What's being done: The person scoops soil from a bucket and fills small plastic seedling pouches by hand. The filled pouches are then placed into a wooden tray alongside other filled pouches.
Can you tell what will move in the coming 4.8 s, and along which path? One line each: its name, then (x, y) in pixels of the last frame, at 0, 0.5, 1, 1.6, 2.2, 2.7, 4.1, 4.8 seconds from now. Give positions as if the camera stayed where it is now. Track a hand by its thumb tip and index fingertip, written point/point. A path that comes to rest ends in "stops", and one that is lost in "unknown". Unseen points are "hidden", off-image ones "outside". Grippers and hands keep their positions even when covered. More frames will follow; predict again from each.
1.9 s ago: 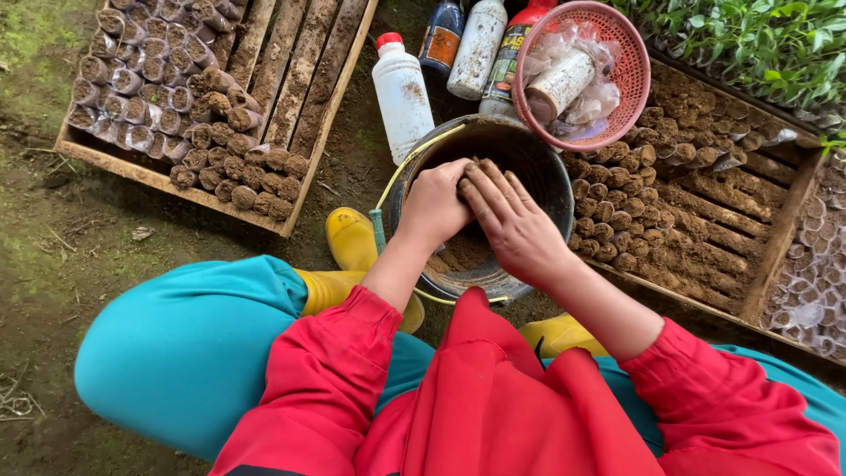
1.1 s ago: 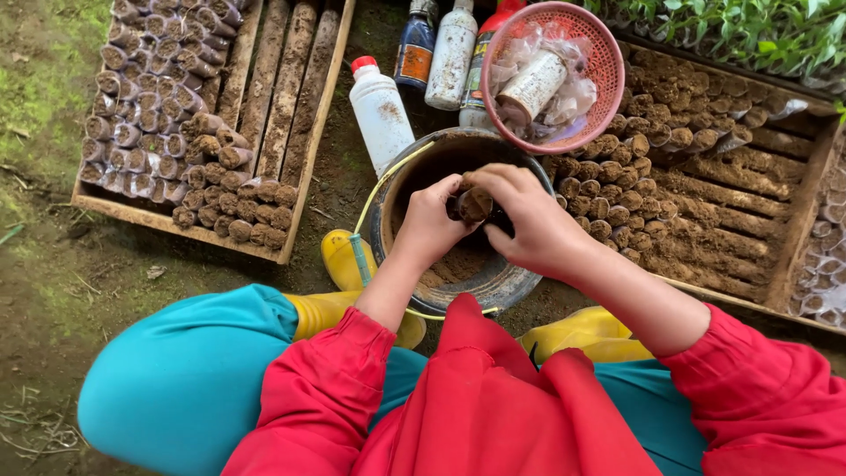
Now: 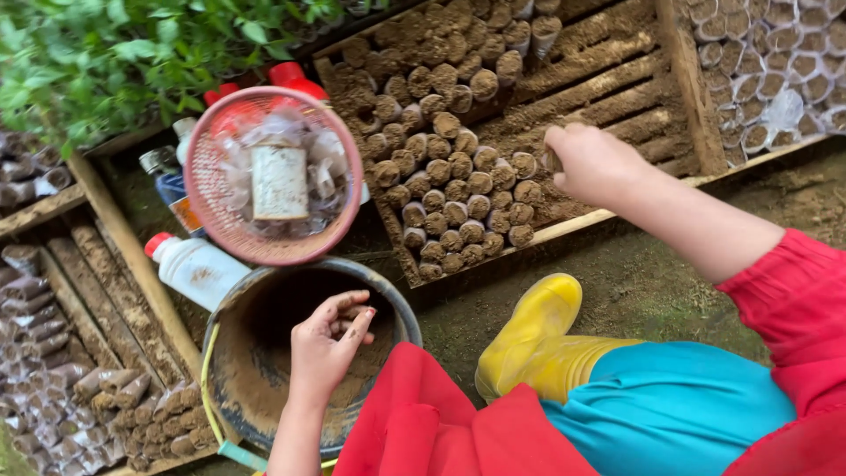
small soil-filled plastic pouch: (553, 160) (535, 204) (535, 214) (529, 226) (529, 226) (529, 226) hidden hidden
small clear plastic seedling pouch: hidden hidden hidden hidden (307, 427) (321, 395) (210, 465) (241, 421)
left hand: (367, 319)/(364, 297) (375, 300)/(372, 288) (378, 311)/(378, 295) (342, 358)/(342, 329) (266, 432)/(265, 411) (282, 415)/(282, 395) (264, 397)/(251, 373) (285, 371)/(295, 355)
right hand: (566, 174)/(561, 160) (537, 223)/(537, 204) (558, 220)/(538, 195) (550, 229)/(541, 209) (409, 298)/(419, 287) (353, 356)/(353, 338) (294, 362)/(307, 345) (349, 296)/(357, 277)

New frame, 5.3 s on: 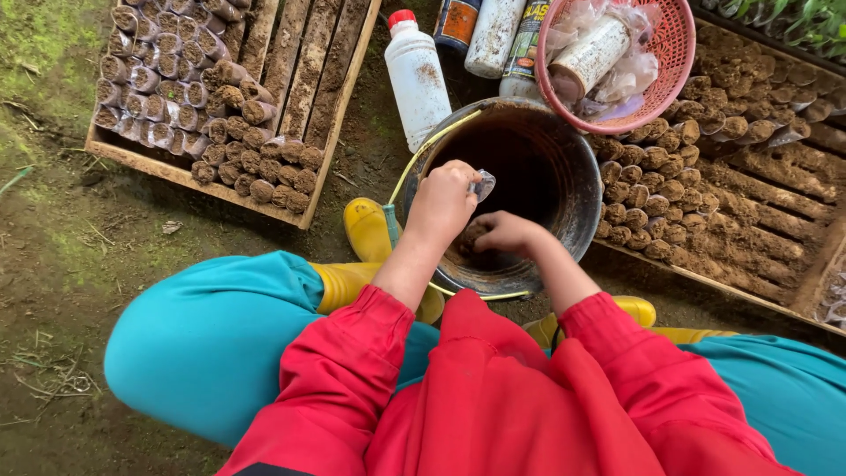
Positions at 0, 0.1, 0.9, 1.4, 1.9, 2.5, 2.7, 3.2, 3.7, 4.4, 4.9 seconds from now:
small clear plastic seedling pouch: (482, 185) (483, 186) (494, 190) (496, 189) (487, 177) (498, 179) (500, 185) (498, 186) (493, 186) (495, 176) (499, 179)
left hand: (470, 194)/(479, 179) (471, 195)/(479, 178) (485, 195)/(493, 183) (489, 195)/(499, 173) (483, 188)/(499, 165) (484, 189)/(495, 168) (486, 191)/(496, 168) (489, 194)/(496, 171) (485, 191)/(497, 166) (492, 187)/(505, 158) (486, 198)/(506, 134)
right hand: (475, 248)/(468, 236) (485, 230)/(477, 215) (548, 113)/(540, 146) (558, 107)/(551, 151) (490, 178)/(502, 183) (541, 117)/(538, 140) (552, 112)/(538, 143) (542, 122)/(522, 156) (541, 127)/(509, 162) (498, 168)/(502, 158) (509, 185)/(510, 167)

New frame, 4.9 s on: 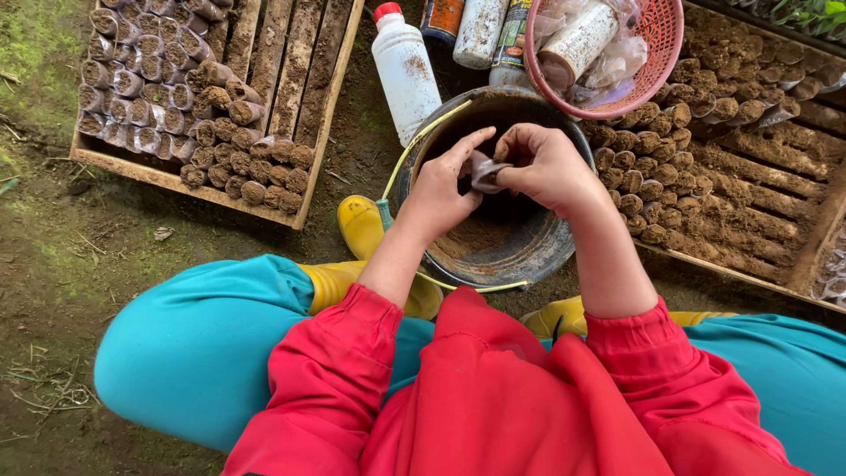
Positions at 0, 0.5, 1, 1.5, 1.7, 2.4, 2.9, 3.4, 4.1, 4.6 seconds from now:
small clear plastic seedling pouch: (484, 173) (481, 180) (481, 177) (473, 180) (471, 185) stops
left hand: (474, 192)/(492, 127) (487, 196)/(493, 172) (491, 190)/(495, 167) (481, 199)/(483, 171) (472, 201)/(473, 178) (482, 204)/(481, 190) (483, 207)/(479, 190) (484, 208)/(477, 190) (485, 208)/(477, 193) (483, 203)/(479, 185)
right hand: (498, 178)/(498, 160) (502, 198)/(515, 188) (463, 247)/(459, 237) (503, 138)/(514, 175) (529, 97)/(539, 140) (529, 90)/(522, 149) (518, 97)/(509, 150) stops

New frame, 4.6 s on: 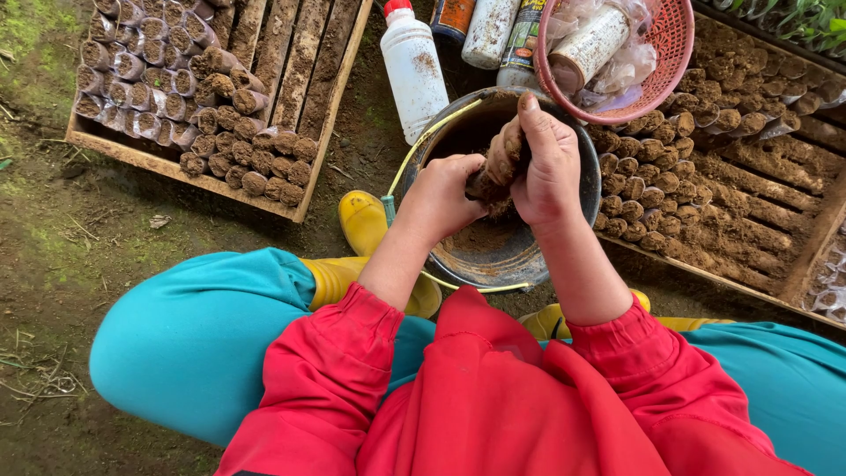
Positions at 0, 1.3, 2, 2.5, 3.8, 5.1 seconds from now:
small clear plastic seedling pouch: (481, 186) (477, 177) (483, 169) (475, 167) (475, 168) (463, 171)
left hand: (488, 202)/(486, 184) (494, 189)/(493, 165) (488, 183)/(491, 156) (481, 185)/(489, 152) (477, 184)/(482, 154) (476, 187)/(463, 127)
right hand: (537, 97)/(517, 153) (542, 102)/(499, 154) (547, 186)/(495, 172) (510, 185)/(489, 178) (470, 225)/(469, 220) (506, 190)/(458, 151)

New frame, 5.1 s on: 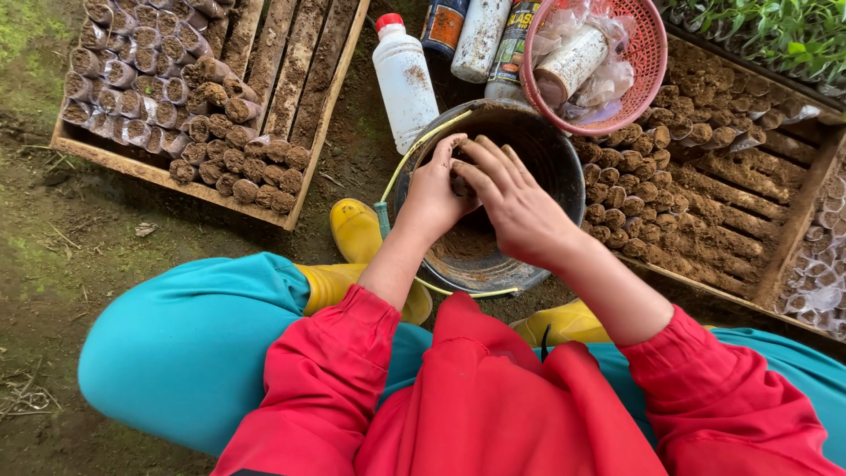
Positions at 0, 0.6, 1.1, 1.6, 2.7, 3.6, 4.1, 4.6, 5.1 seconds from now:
small clear plastic seedling pouch: (463, 177) (466, 194) (497, 198) (507, 218) (727, 185) (665, 227) (658, 221) stops
left hand: (475, 194)/(463, 136) (480, 205)/(474, 142) (503, 222)/(500, 154) (506, 234)/(517, 168) (477, 221)/(471, 205) (583, 243)/(600, 233) (581, 245)/(599, 240) (573, 246)/(594, 243) (573, 245)/(593, 245)
right hand: (505, 196)/(459, 158) (475, 206)/(465, 177) (531, 233)/(504, 183) (520, 253)/(500, 195) (719, 204)/(706, 170) (663, 241)/(663, 229) (637, 246)/(645, 226) (655, 241)/(647, 222) (649, 232)/(640, 237)

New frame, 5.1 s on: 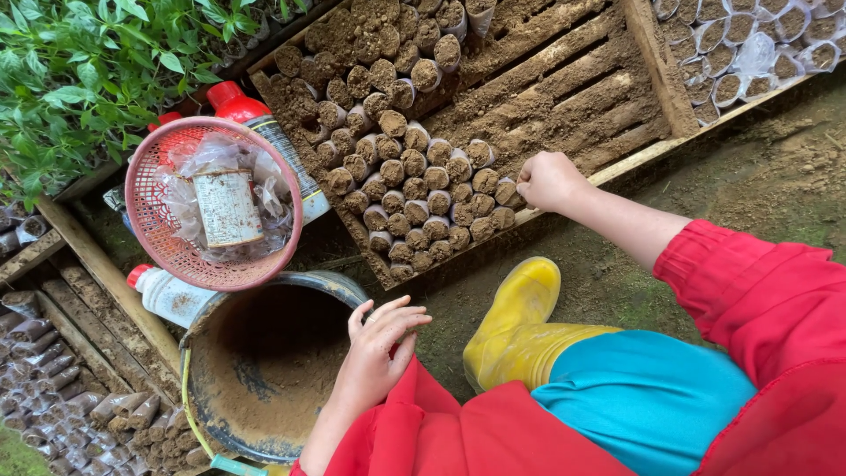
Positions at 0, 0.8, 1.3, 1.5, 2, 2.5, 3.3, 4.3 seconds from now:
empty clear plastic pouch: hidden hidden hidden hidden hidden (297, 167) (245, 342) (294, 350)
left hand: (412, 340)/(427, 325) (403, 342)/(417, 327) (268, 436)/(260, 391) (255, 452)/(242, 407) (285, 429)/(279, 391) (291, 413)/(288, 378) (220, 401)/(214, 369) (257, 390)/(243, 365)
right hand: (525, 187)/(527, 193) (535, 184)/(533, 188) (413, 271)/(400, 269) (354, 287)/(338, 286) (312, 227)/(304, 204) (321, 206)/(330, 204) (244, 338)/(237, 325) (298, 358)/(295, 341)

